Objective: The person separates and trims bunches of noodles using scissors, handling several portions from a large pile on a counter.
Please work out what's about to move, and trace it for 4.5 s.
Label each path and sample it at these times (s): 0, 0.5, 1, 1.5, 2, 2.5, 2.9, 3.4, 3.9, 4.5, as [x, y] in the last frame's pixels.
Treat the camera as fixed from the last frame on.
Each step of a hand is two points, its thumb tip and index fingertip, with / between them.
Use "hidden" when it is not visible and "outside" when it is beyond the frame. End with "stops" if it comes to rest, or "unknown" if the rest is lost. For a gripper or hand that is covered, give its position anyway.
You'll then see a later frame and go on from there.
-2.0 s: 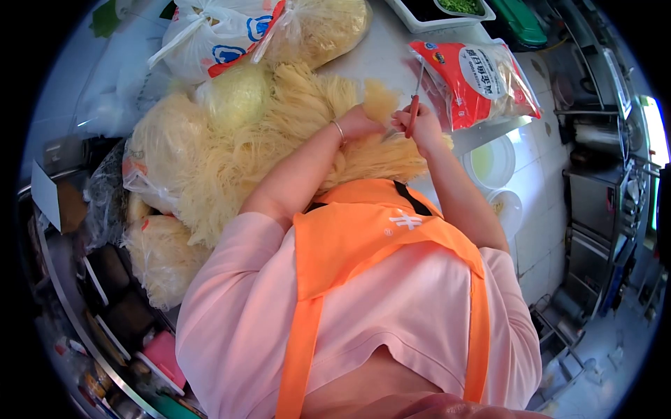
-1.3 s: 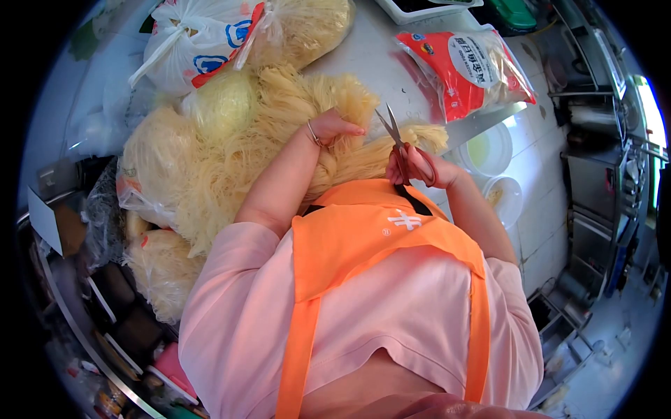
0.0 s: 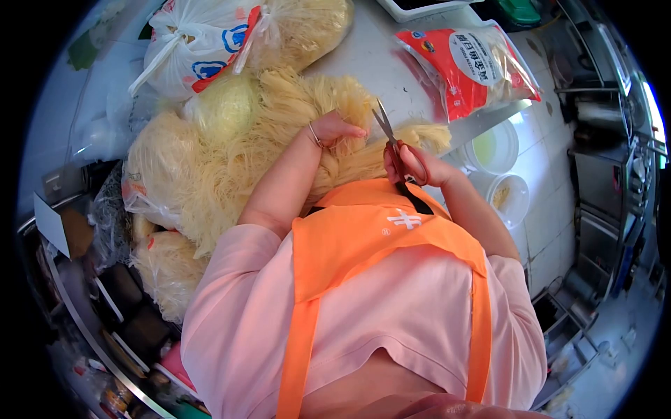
red-handled scissors: [393, 145] [382, 143] [382, 138] [404, 142] [411, 149] [404, 147] [391, 136] [406, 130] [392, 148] [385, 129]
left hand: [362, 132]/[367, 122] [361, 129]/[367, 121] [364, 130]/[368, 120] [359, 132]/[366, 121] [359, 136]/[366, 122] [362, 140]/[372, 124] [365, 139]/[374, 124] [366, 129]/[372, 115] [365, 124]/[370, 109] [371, 131]/[377, 118]
right hand: [396, 144]/[393, 166] [380, 157]/[382, 163] [378, 152]/[377, 153] [407, 142]/[399, 164] [424, 144]/[410, 175] [415, 140]/[405, 174] [397, 132]/[387, 161] [408, 125]/[401, 152] [399, 146]/[392, 175] [386, 127]/[382, 152]

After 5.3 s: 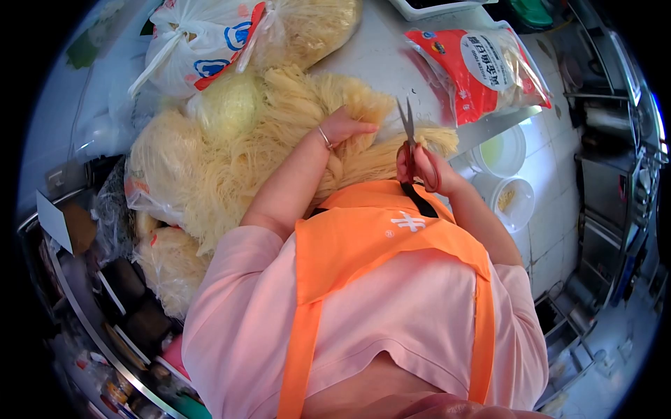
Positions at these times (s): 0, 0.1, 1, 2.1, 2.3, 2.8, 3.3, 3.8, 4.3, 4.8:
red-handled scissors: [411, 142] [403, 159] [402, 154] [405, 155] [407, 151] [423, 117] [405, 154] [403, 152] [387, 155] [400, 163]
thick bunch of pale yellow noodles: [363, 108] [362, 107] [363, 107] [361, 106] [362, 107] [364, 109] [368, 112] [375, 118] [377, 125] [374, 117]
left hand: [377, 125]/[381, 109] [377, 124]/[382, 110] [378, 123]/[382, 107] [376, 124]/[381, 110] [377, 124]/[382, 109] [378, 127]/[383, 112] [382, 130]/[383, 111] [381, 136]/[387, 116] [382, 138]/[387, 118] [380, 126]/[378, 105]
right hand: [414, 142]/[405, 163] [407, 162]/[402, 176] [409, 156]/[396, 178] [414, 156]/[400, 179] [412, 151]/[403, 174] [426, 114]/[410, 137] [398, 166]/[409, 163] [400, 174]/[416, 156] [380, 173]/[407, 168] [402, 165]/[394, 188]

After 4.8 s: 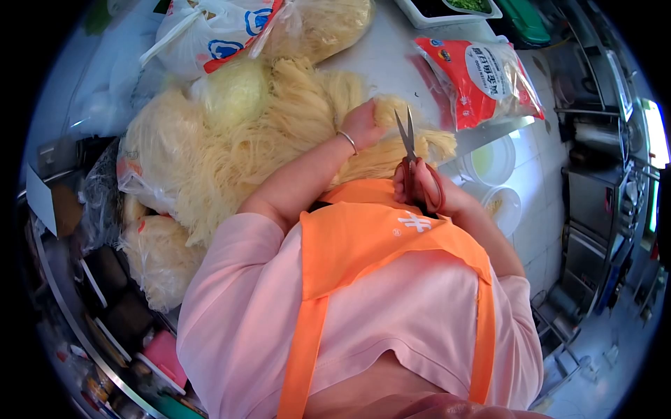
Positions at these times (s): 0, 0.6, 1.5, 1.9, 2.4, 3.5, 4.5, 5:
red-handled scissors: [411, 157] [403, 152] [399, 150] [429, 157] [417, 154] [439, 145] [416, 144] [411, 145]
thick bunch of pale yellow noodles: [382, 115] [381, 113] [378, 118] [363, 122] [365, 129] [366, 135] [370, 139] [372, 138]
left hand: [387, 124]/[386, 104] [385, 120]/[383, 102] [385, 127]/[389, 114] [375, 129]/[382, 121] [374, 140]/[384, 128] [373, 133]/[381, 127] [379, 141]/[388, 132] [383, 142]/[392, 134]
right hand: [415, 158]/[402, 181] [414, 142]/[390, 173] [400, 160]/[401, 177] [437, 173]/[432, 176] [419, 177]/[427, 154] [438, 168]/[440, 159] [416, 158]/[418, 154] [412, 163]/[416, 150]

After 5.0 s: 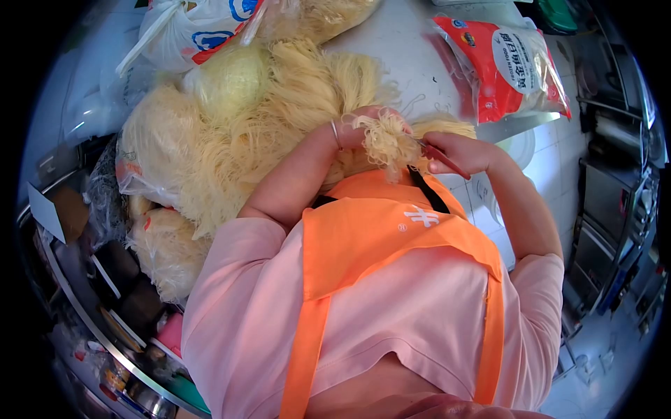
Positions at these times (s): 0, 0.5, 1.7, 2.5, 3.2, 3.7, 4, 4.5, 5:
red-handled scissors: [427, 147] [416, 143] [431, 160] [427, 156] [552, 95] [502, 137] [509, 161] [499, 174] [494, 168]
thick bunch of pale yellow noodles: [383, 135] [381, 135] [394, 128] [395, 129] [397, 143] [372, 86] stops
left hand: [395, 140]/[406, 131] [398, 140]/[406, 135] [400, 127]/[406, 110] [398, 129]/[409, 118] [396, 136]/[404, 129] [388, 86]/[379, 42] [396, 112]/[401, 104] [425, 90]/[424, 88] [427, 79]/[427, 76]
right hand: [426, 169]/[431, 151] [427, 148]/[430, 165] [440, 169]/[433, 186] [429, 165]/[434, 179] [581, 92]/[536, 85] [503, 133]/[482, 147] [510, 158]/[490, 170] [498, 171]/[479, 182] [495, 165]/[476, 178]

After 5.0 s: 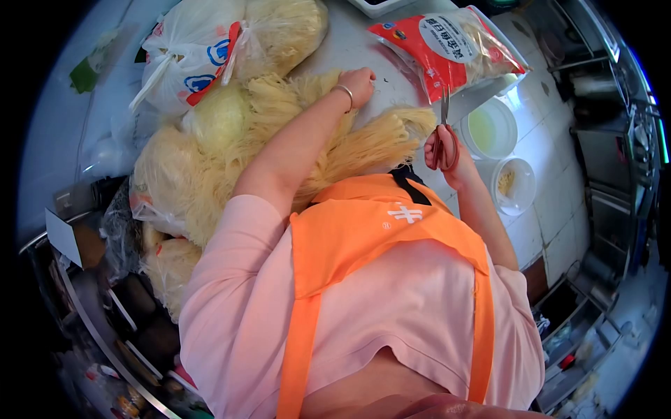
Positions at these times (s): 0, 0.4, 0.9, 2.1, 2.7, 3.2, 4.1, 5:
red-handled scissors: [443, 126] [437, 127] [431, 134] [390, 110] [465, 123] [417, 158] [398, 140] [408, 149]
left hand: [371, 78]/[372, 77] [362, 80]/[362, 80] [360, 76]/[361, 81] [362, 95]/[365, 97] [394, 126]/[389, 115] [389, 122]/[384, 116] [394, 130]/[390, 115] [386, 119]/[386, 116]
right hand: [442, 122]/[431, 142] [436, 125]/[427, 145] [427, 130]/[419, 150] [388, 105]/[386, 129] [467, 119]/[446, 132] [418, 159]/[415, 172] [402, 133]/[397, 157] [414, 142]/[406, 167]

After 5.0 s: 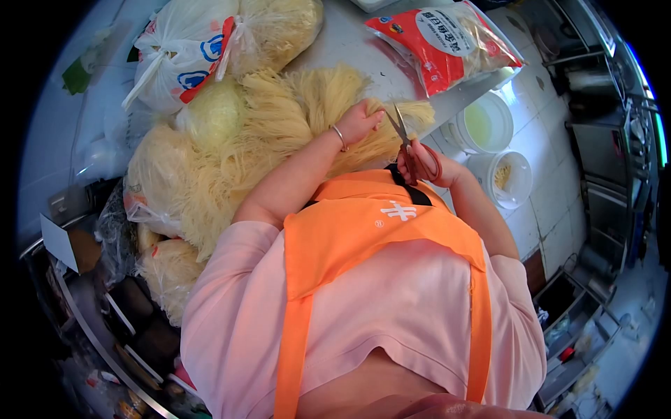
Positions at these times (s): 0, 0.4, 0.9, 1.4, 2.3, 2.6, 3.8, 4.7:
red-handled scissors: [406, 142] [400, 126] [443, 122] [410, 144] [469, 118] [472, 121] [419, 130] [417, 123]
long bunch of pale yellow noodles: [379, 135] [379, 137] [382, 133] [382, 133] [382, 133] [401, 129] [375, 116] [375, 117]
left hand: [383, 113]/[382, 110] [379, 114]/[376, 110] [321, 91]/[318, 75] [372, 113]/[366, 113] [384, 99]/[387, 85] [412, 111]/[413, 98] [390, 87]/[393, 91] [390, 91]/[396, 97]
right hand: [412, 135]/[404, 160] [401, 122]/[400, 148] [445, 117]/[433, 136] [412, 139]/[408, 162] [473, 113]/[452, 127] [479, 115]/[457, 130] [430, 134]/[409, 151] [426, 132]/[410, 142]

